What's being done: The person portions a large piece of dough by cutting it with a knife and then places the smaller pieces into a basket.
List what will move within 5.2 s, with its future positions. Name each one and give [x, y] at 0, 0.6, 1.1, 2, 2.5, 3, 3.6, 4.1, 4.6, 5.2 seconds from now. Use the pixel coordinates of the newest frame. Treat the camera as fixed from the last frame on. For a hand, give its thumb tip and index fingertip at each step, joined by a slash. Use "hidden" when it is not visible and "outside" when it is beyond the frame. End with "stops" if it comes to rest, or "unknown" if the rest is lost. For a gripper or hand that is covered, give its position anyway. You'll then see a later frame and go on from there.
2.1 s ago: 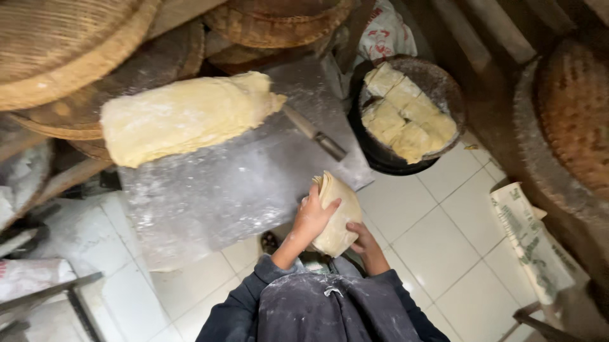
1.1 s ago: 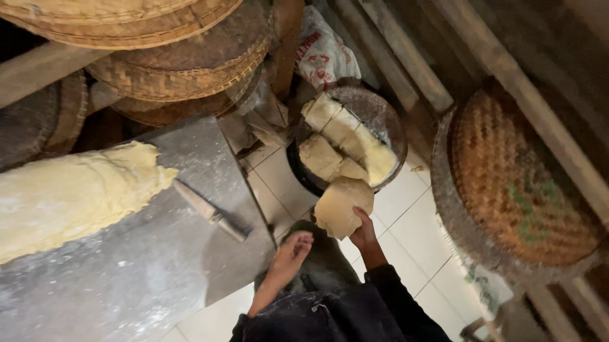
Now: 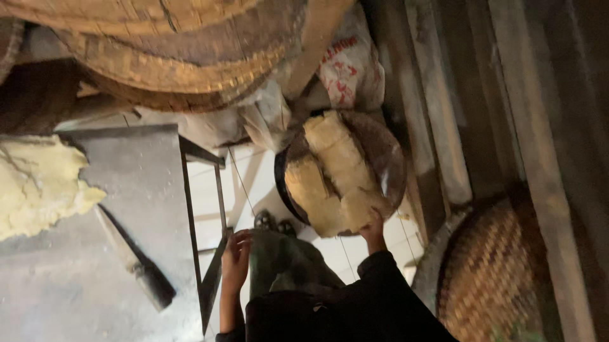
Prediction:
folded dough piece: [364, 209] [373, 123] [365, 105] [341, 111] stops
knife with dark handle: [134, 260] [134, 260] [134, 260] [134, 260] [134, 260] [154, 113] [149, 135] [136, 147] [157, 159] [143, 155]
large layered dough sheet: [43, 186] [43, 186] [43, 186] [43, 186] [43, 186] [43, 186] [43, 186] [6, 82] outside outside
left hand: [247, 241]/[247, 230] [260, 176]/[260, 171] [281, 168]/[278, 163] [264, 184]/[261, 178] [186, 217]/[192, 213] [63, 233]/[67, 223] outside outside outside outside
right hand: [365, 201]/[368, 192] [382, 116]/[381, 115] [375, 96]/[374, 95] [300, 145]/[298, 142] [210, 151]/[210, 142] [153, 122]/[162, 96] [149, 146]/[162, 125] [135, 160]/[151, 142] [162, 177]/[177, 158] [148, 180]/[160, 160]

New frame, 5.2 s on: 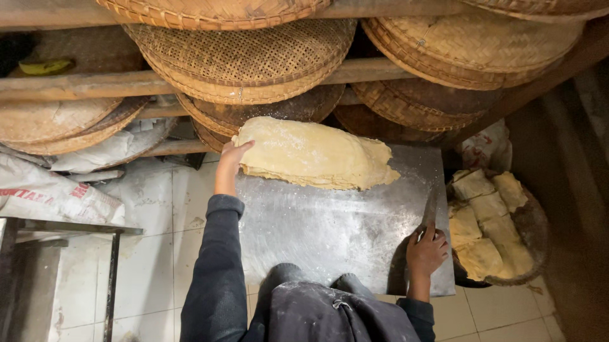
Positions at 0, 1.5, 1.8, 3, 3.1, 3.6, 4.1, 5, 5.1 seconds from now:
knife with dark handle: [427, 217] [432, 225] [432, 225] [337, 214] [332, 212] [328, 206] [326, 207] stops
large layered dough sheet: [312, 154] [326, 230] [327, 230] [340, 220] [333, 215] stops
left hand: [253, 142]/[245, 142] [274, 232]/[271, 224] [266, 238]/[257, 228] [298, 195]/[294, 182] [305, 197]/[306, 182] [318, 203]/[319, 186] [317, 206]/[318, 188] stops
right hand: [415, 234]/[432, 221] [389, 239]/[382, 231] [392, 242]/[399, 238] [337, 234]/[346, 206] [332, 231]/[341, 203] [328, 220]/[336, 195] [327, 221]/[336, 196] [315, 221]/[329, 198] [313, 229]/[329, 202]

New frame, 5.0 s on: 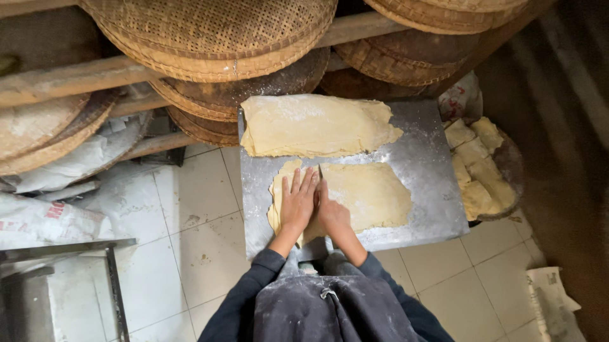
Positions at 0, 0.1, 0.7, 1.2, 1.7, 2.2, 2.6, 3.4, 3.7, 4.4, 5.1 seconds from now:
knife with dark handle: [322, 188] [322, 190] [323, 197] [323, 206] [324, 219] [323, 223] [324, 225] [320, 190] [319, 182] [329, 258] [356, 189]
left hand: [313, 193]/[314, 172] [315, 193]/[314, 172] [318, 199]/[314, 178] [319, 198]/[313, 177] [319, 200]/[313, 178] [317, 199]/[311, 177] [317, 198]/[311, 176] [313, 196]/[312, 174] [307, 197]/[311, 174] [313, 196]/[310, 175] [348, 189]/[345, 169]
right hand: [317, 205]/[327, 180] [316, 213]/[327, 184] [323, 217]/[330, 191] [325, 228]/[330, 198] [327, 239]/[331, 209] [327, 248]/[331, 217] [327, 251]/[331, 221] [319, 206]/[326, 182] [318, 192]/[324, 169] [342, 282]/[337, 246] [353, 201]/[361, 178]

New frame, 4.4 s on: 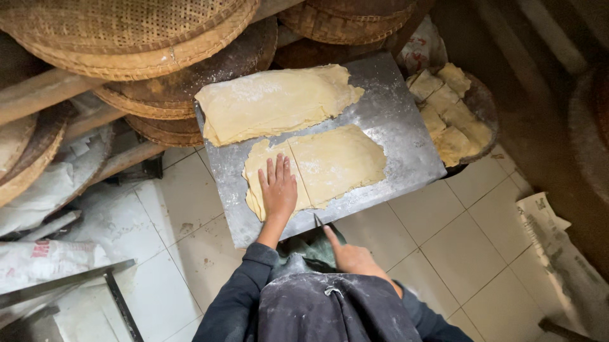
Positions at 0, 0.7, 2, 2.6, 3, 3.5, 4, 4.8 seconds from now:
knife with dark handle: [324, 234] [337, 161] [335, 167] [339, 178] [341, 186] [346, 197] [350, 207] [334, 152]
left hand: [294, 178]/[286, 159] [327, 163]/[320, 144] [328, 163]/[322, 145] [329, 165]/[322, 146] [327, 163]/[321, 144] [327, 164]/[320, 145] [328, 164]/[320, 145] [315, 177]/[314, 165]
right hand: [343, 254]/[331, 221] [336, 174]/[338, 150] [331, 179]/[336, 158] [342, 196]/[340, 170] [348, 207]/[344, 176] [354, 219]/[349, 188] [359, 231]/[354, 199] [339, 164]/[336, 140]

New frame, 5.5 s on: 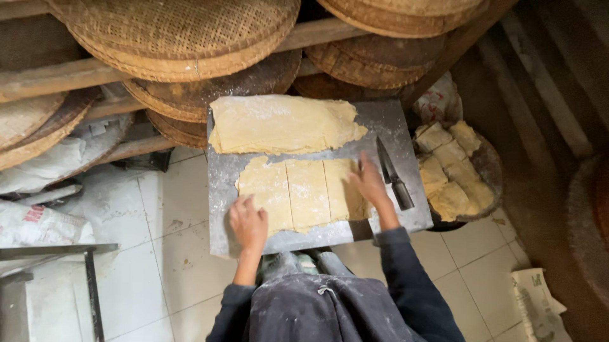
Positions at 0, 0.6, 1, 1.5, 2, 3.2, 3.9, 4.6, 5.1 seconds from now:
ragged dough end piece: [346, 189] [354, 188] [346, 201] [312, 187] [309, 181] [326, 221] [374, 243] [427, 169] [450, 142]
rectangular dough piece: [308, 194] [308, 194] [308, 194] [308, 194] [304, 186] [330, 228] [386, 248] [449, 165] [464, 133]
left hand: [261, 211]/[251, 197] [271, 211]/[265, 198] [290, 215]/[292, 197] [302, 203]/[293, 195] [290, 207]/[285, 206] [327, 249]/[328, 226] [389, 246]/[376, 233] [456, 180]/[439, 163] [418, 179]/[406, 173]
right hand: [351, 175]/[363, 152] [344, 174]/[351, 156] [354, 203]/[352, 192] [307, 164]/[306, 156] [314, 177]/[331, 164] [342, 243]/[351, 215] [430, 263]/[387, 251] [460, 173]/[446, 171] [474, 129]/[469, 122]

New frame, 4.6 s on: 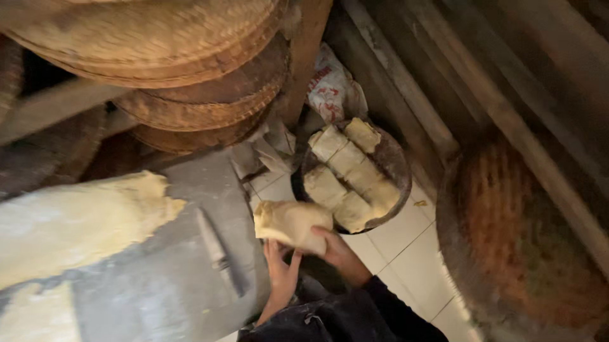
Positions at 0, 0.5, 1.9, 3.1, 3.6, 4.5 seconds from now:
ragged dough end piece: [293, 224] [344, 167] [369, 127] [369, 127] [369, 127] hidden
rectangular dough piece: [291, 230] [345, 159] hidden hidden hidden hidden
wide ragged dough end piece: [38, 315] hidden outside [305, 241] [369, 158] [375, 127]
left hand: [297, 251]/[276, 233] [304, 226]/[292, 220] outside [291, 245]/[279, 237] [337, 182]/[331, 177] [325, 178]/[321, 178]
right hand: [318, 228]/[307, 226] [356, 151]/[352, 143] [269, 209]/[269, 202] [329, 212]/[301, 213] [387, 144]/[374, 143] [379, 133]/[379, 132]

